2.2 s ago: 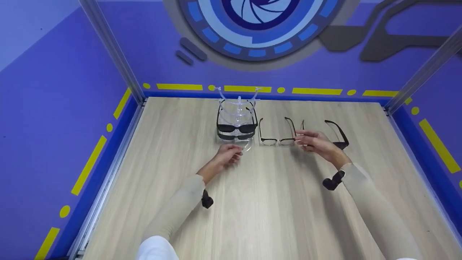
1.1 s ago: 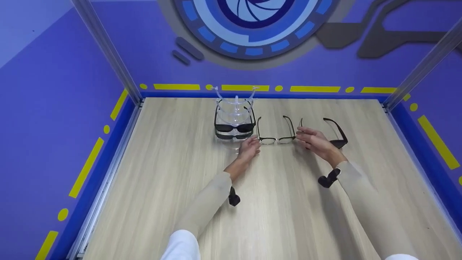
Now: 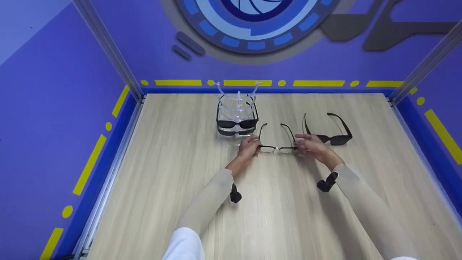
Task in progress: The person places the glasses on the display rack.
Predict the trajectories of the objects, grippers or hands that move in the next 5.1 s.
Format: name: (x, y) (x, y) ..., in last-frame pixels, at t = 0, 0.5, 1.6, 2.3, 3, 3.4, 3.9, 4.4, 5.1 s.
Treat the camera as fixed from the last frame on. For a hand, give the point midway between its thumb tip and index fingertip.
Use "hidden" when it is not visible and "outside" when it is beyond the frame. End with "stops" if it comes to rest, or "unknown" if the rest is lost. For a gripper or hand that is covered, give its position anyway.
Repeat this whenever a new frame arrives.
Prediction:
thin-framed clear-lens eyeglasses: (277, 149) (279, 153) (285, 166) (288, 163) (285, 156) (278, 155) (267, 149) (257, 146) (247, 134)
left hand: (262, 144) (266, 149) (268, 158) (270, 152) (265, 143) (258, 141) (245, 138) (235, 136) (225, 126)
right hand: (298, 142) (299, 147) (305, 156) (311, 152) (309, 143) (303, 141) (292, 135) (282, 132) (273, 121)

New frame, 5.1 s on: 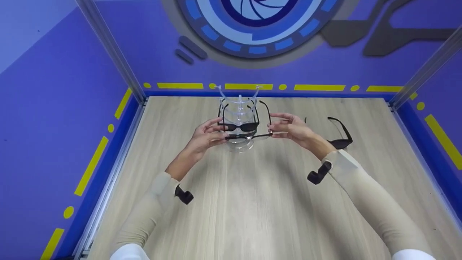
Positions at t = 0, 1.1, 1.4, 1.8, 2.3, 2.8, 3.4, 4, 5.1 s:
thin-framed clear-lens eyeglasses: (248, 137) (243, 120) (240, 116) stops
left hand: (227, 129) (223, 113) (222, 109) (220, 109) (219, 110) (214, 112) (214, 130) (233, 146) (274, 152)
right hand: (273, 125) (266, 108) (264, 107) (262, 109) (261, 109) (270, 110) (280, 125) (294, 149) (338, 156)

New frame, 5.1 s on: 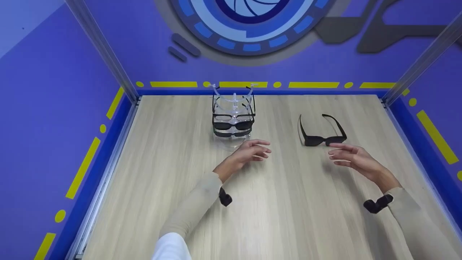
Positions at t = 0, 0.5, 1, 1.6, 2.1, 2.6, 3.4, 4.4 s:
thick-framed black sunglasses: (324, 139) (324, 139) (324, 139) (324, 139) (324, 139) (322, 148) (318, 157) (298, 166)
left hand: (270, 150) (282, 148) (296, 148) (301, 143) (303, 140) (301, 143) (299, 152) (279, 160)
right hand: (333, 153) (347, 152) (360, 147) (361, 142) (351, 137) (345, 144) (337, 149) (317, 157)

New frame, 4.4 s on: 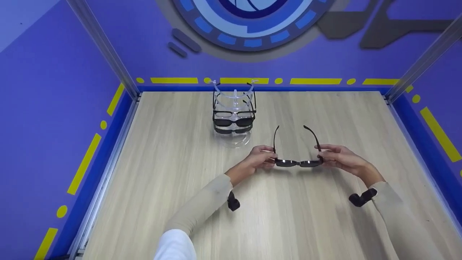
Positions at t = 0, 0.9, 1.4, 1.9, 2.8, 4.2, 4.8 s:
thick-framed black sunglasses: (298, 163) (292, 166) (295, 164) (297, 160) (293, 151) (275, 129) (266, 116)
left hand: (279, 157) (273, 155) (275, 152) (275, 148) (269, 136) (251, 112) (242, 101)
right hand: (318, 154) (315, 155) (319, 153) (321, 148) (320, 139) (304, 117) (296, 104)

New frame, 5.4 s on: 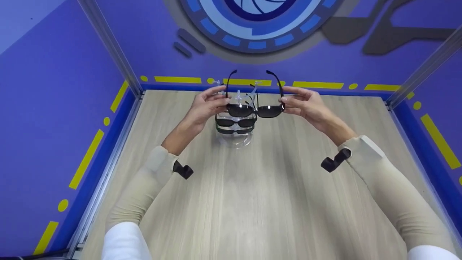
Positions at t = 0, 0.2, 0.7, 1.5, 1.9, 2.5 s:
thick-framed black sunglasses: (256, 110) (251, 108) (239, 102) stops
left hand: (230, 97) (226, 94) (217, 91) stops
right hand: (285, 97) (281, 95) (269, 91) (267, 92) stops

